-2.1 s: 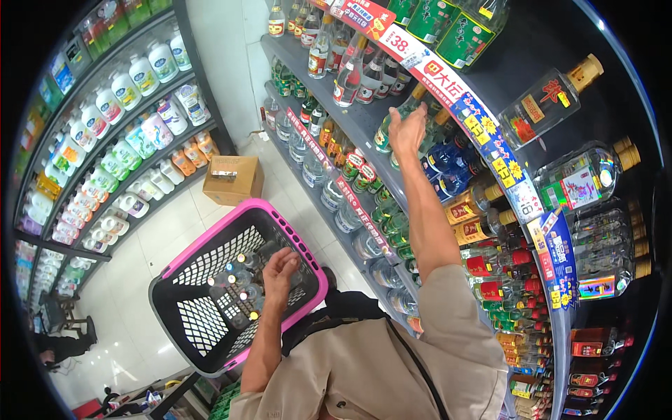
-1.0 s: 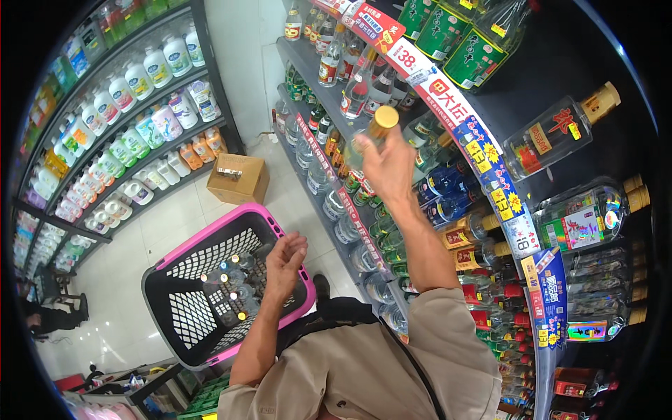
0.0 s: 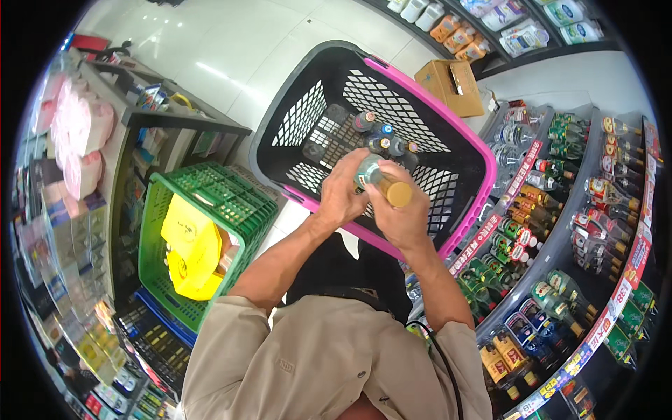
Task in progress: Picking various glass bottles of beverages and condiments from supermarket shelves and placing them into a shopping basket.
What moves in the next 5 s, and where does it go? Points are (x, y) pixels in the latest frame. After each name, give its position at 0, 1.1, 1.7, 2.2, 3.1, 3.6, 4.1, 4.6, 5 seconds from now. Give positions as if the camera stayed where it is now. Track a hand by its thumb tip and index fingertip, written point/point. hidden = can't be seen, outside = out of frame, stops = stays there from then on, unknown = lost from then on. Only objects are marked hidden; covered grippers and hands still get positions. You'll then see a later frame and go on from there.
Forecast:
pale green glass bottle with gold cap: (379, 178) (351, 135) (357, 138) stops
left hand: (370, 187)/(367, 153) (346, 147)/(343, 130) (347, 145)/(347, 131) (345, 151)/(342, 137) (298, 138)/(300, 125) (325, 130)/(327, 119) (335, 141)/(337, 131) (408, 221)/(413, 213) (410, 234)/(414, 227)
right hand: (372, 188)/(384, 168) (348, 140)/(354, 132) (351, 144)/(358, 137) (348, 147)/(357, 137) (312, 145)/(313, 142) (420, 245)/(424, 233) (445, 295)/(449, 291) (539, 330)/(545, 340) (541, 340)/(545, 347)

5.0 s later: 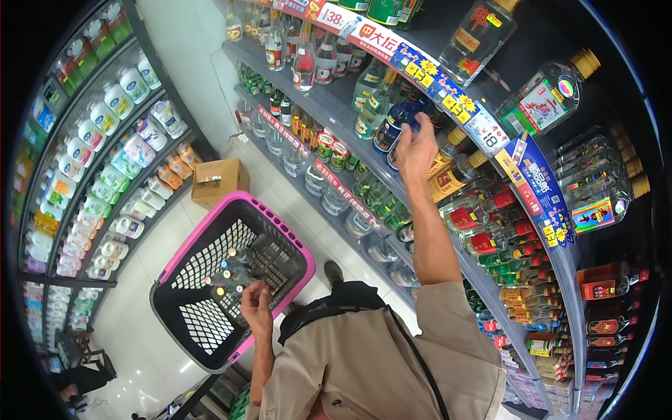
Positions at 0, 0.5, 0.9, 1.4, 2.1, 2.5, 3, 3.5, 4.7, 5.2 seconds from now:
dark blue glass bottle: (406, 144) (408, 147) (405, 145) (409, 142) (270, 235) (257, 261) (261, 267) (265, 266) (250, 270) (250, 267)
left hand: (266, 288)/(262, 283) (264, 286)/(261, 281) (265, 287)/(262, 281) (267, 284)/(264, 278) (276, 289)/(267, 277) (260, 274)/(257, 270) (264, 273)/(262, 271) (265, 276)/(264, 275) (263, 278)/(268, 272) (263, 273)/(264, 265)
right hand: (405, 127)/(420, 115) (422, 116)/(444, 112) (421, 114)/(433, 118) (418, 125)/(428, 125) (261, 232)/(259, 214) (245, 267)/(243, 254) (252, 270)/(248, 260) (254, 272)/(249, 263) (256, 277)/(254, 269) (442, 206)/(457, 199)

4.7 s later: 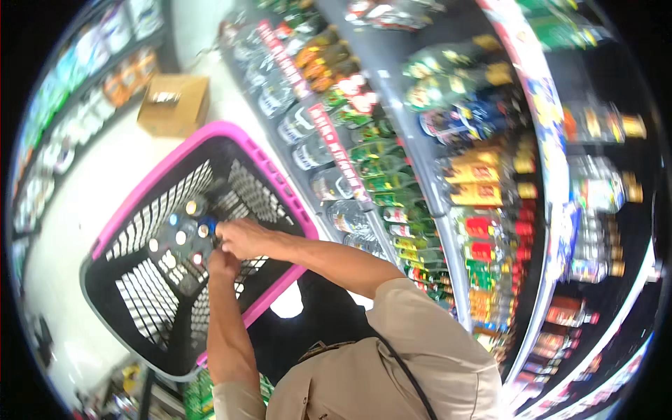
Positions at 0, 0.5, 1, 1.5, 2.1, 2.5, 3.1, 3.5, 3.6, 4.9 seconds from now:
clear bottle with yellow label and red-topped gold cap: (485, 193) (485, 193) (482, 188) (491, 197) (493, 255) (385, 303) (213, 348) (181, 306) (181, 299) (186, 269)
left hand: (225, 239)/(231, 231) (248, 246)/(247, 233) (287, 249)/(285, 235) (306, 247)/(303, 234) (433, 281)/(437, 237) (363, 302)/(339, 297) (225, 332)/(189, 325) (199, 300)/(178, 293) (198, 299)/(185, 290) (198, 267)/(197, 265)
right hand: (230, 246)/(226, 234) (481, 219)/(490, 215) (497, 182)/(509, 182) (497, 197)/(509, 193) (493, 269)/(517, 231) (393, 348)/(393, 301) (226, 365)/(207, 353) (191, 323)/(179, 315) (191, 315)/(180, 306) (201, 274)/(193, 267)

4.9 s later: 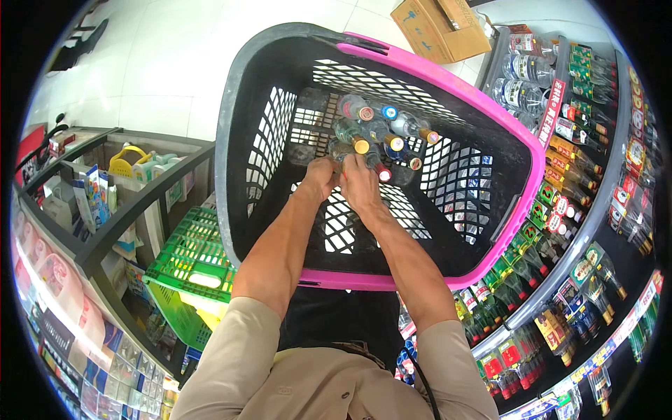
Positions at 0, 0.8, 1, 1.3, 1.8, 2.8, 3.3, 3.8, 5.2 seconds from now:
left hand: (337, 162)/(339, 160) (327, 162)/(329, 160) (306, 160)/(309, 155) (306, 157)/(307, 159) (299, 149)/(302, 140) (447, 322)/(443, 320) (424, 314)/(425, 313) (435, 317)/(430, 315) (411, 318)/(410, 316)
right hand: (343, 176)/(347, 165) (388, 232)/(398, 217) (419, 264)/(426, 257) (431, 293)/(434, 292) (415, 296)/(417, 295) (399, 304)/(393, 304) (395, 298)/(387, 300) (370, 295)/(365, 298) (381, 300)/(381, 302)

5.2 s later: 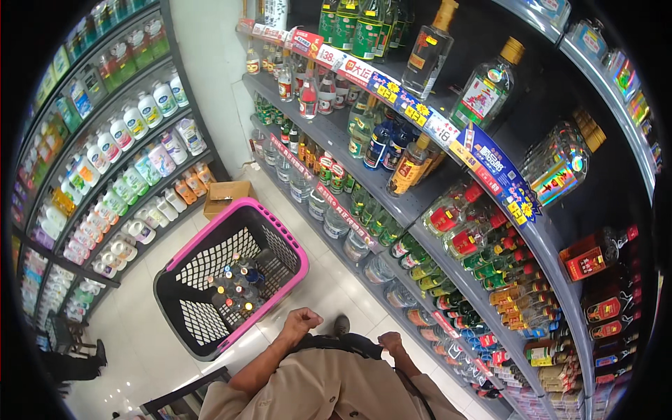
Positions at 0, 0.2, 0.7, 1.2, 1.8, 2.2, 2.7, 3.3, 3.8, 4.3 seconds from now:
clear flat bottle with dark label and tall gold cap: (427, 57) (427, 57) (427, 57) (427, 57) (430, 53) (426, 53) (420, 34) (301, 231) (269, 268) (240, 298)
left hand: (320, 321)/(318, 321) (322, 321)/(317, 320) (318, 315)/(322, 317) (331, 319)/(328, 320) (319, 313)/(315, 312) (298, 315)/(296, 315) (295, 304)/(293, 304) (305, 278)/(254, 251) (267, 289)/(237, 273) (244, 311)/(217, 296)
right hand: (377, 342)/(382, 344) (379, 335)/(381, 336) (381, 329)/(382, 329) (378, 305)/(379, 307) (417, 48)/(464, 38) (412, 45)/(452, 39) (411, 30)/(443, 14) (281, 273)/(289, 212) (256, 291)/(245, 256) (226, 305)/(214, 288)

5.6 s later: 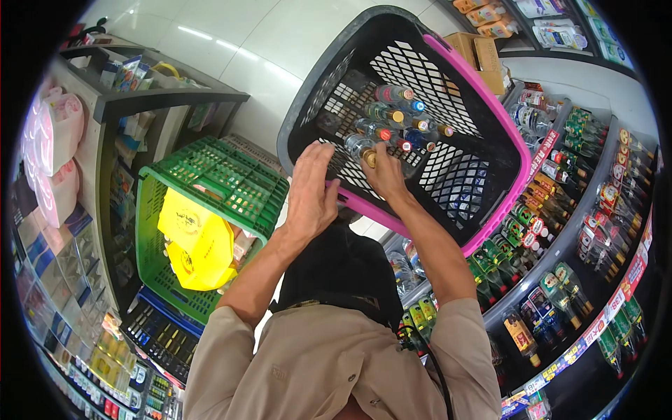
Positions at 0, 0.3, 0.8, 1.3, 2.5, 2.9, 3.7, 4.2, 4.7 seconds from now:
clear flat bottle with dark label and tall gold cap: (361, 150) (356, 145) (356, 139) (414, 185) (414, 160) (411, 157) (413, 162) stops
left hand: (334, 182)/(333, 147) (345, 156)/(341, 124) (336, 146)/(332, 118) (334, 160)/(339, 130) (324, 183)/(333, 153) unknown
right hand: (365, 159)/(377, 151) (358, 155)/(369, 145) (357, 154)/(365, 141) (424, 218)/(441, 212) (409, 164)/(420, 160) (406, 163)/(416, 157) (421, 183)/(430, 173) (437, 264)/(437, 263) (371, 271)/(367, 272)

